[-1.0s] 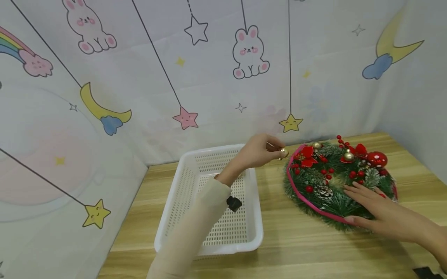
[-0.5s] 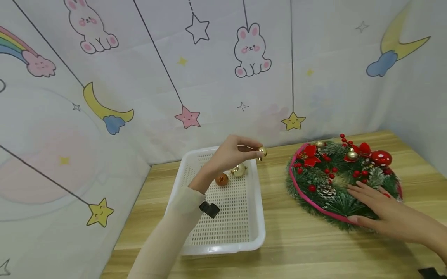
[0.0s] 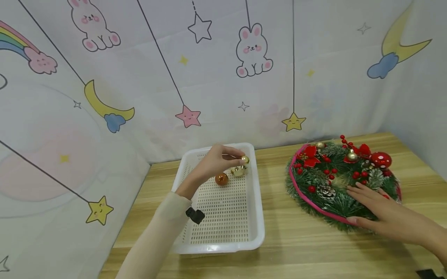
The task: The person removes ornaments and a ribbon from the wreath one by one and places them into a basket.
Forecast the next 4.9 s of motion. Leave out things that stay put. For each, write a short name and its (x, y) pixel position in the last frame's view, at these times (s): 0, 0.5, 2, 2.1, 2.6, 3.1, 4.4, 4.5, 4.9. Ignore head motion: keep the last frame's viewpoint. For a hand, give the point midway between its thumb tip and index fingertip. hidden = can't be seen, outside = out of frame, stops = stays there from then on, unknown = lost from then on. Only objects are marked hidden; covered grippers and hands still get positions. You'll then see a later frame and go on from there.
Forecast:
small gold ball ornament: (244, 160) (221, 163) (209, 173) (205, 175) stops
left hand: (241, 160) (218, 162) (201, 167) (205, 164) (225, 147) (247, 137) (300, 132) (302, 132) (311, 140)

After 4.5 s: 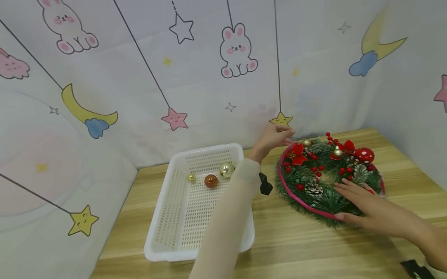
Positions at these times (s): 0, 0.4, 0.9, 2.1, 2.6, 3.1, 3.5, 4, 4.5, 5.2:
small gold ball ornament: (307, 143) (307, 143) (307, 142) (314, 145) (316, 146) (315, 145) (313, 145) (303, 147) (280, 153) (239, 157)
left hand: (288, 131) (298, 139) (304, 140) (311, 144) (314, 144) (313, 144) (310, 145) (298, 146) (276, 152) (236, 157)

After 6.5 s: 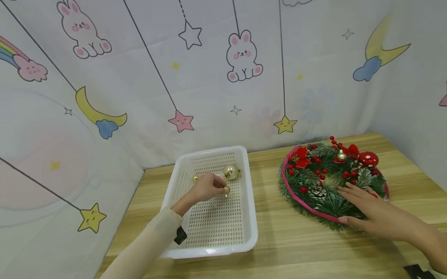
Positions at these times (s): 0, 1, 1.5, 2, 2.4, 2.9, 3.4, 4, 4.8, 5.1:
small gold ball ornament: (226, 190) (238, 196) stops
small gold ball ornament: (341, 156) (341, 156) (341, 156) (341, 156) (341, 156) (341, 156) (332, 154) (311, 156) (305, 157) (305, 157)
green Christmas wreath: (333, 183) (333, 183) (333, 183) (333, 183) (333, 183) (334, 183) (331, 183) (329, 184) (322, 183) (322, 185)
red polka-dot ball ornament: (368, 160) (368, 160) (368, 160) (368, 160) (368, 160) (368, 160) (359, 153) (332, 145) (323, 144) (324, 144)
left hand: (224, 188) (227, 179) (242, 156) (271, 142) (279, 139) (291, 151) (290, 171) (294, 199) (281, 183) (282, 172)
right hand: (330, 203) (330, 203) (338, 197) (361, 186) (365, 191) (359, 191) (359, 176) (345, 155) (330, 166) (318, 177)

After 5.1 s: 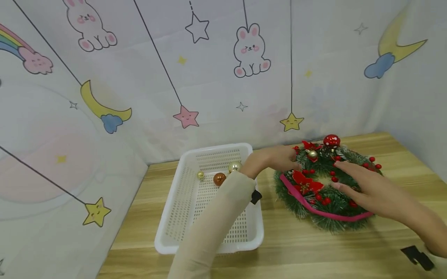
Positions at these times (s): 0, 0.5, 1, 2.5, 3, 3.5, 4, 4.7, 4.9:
small gold ball ornament: (312, 154) (312, 154) (312, 154) (313, 154) (306, 140) (297, 135) (294, 137) (290, 141) (289, 141)
left hand: (290, 169) (299, 146) (305, 145) (310, 154) (303, 140) (294, 135) (290, 138) (287, 141) (286, 141)
right hand: (326, 175) (325, 193) (324, 197) (325, 199) stops

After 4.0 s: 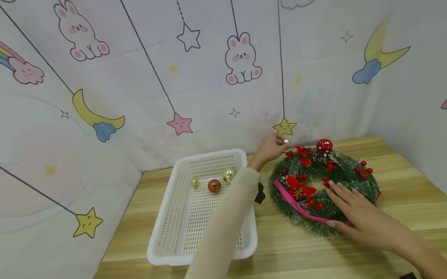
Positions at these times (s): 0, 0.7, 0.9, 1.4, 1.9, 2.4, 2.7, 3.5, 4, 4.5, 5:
small gold ball ornament: (286, 142) (283, 146) (282, 145) (286, 146) (277, 147) (278, 138) (278, 137) (261, 153) (238, 160) (226, 171) (222, 183)
left hand: (283, 143) (281, 146) (280, 146) (283, 148) (271, 151) (275, 143) (275, 137) (258, 152) (235, 161) (224, 172) (218, 184)

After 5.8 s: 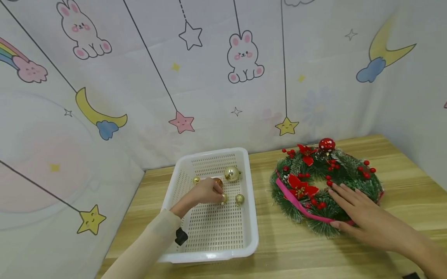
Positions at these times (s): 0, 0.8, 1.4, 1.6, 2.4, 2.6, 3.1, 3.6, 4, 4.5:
left hand: (221, 196) (228, 176) (249, 153) (253, 147) (280, 137) (285, 134) (300, 134) (306, 136) (314, 140) (322, 142)

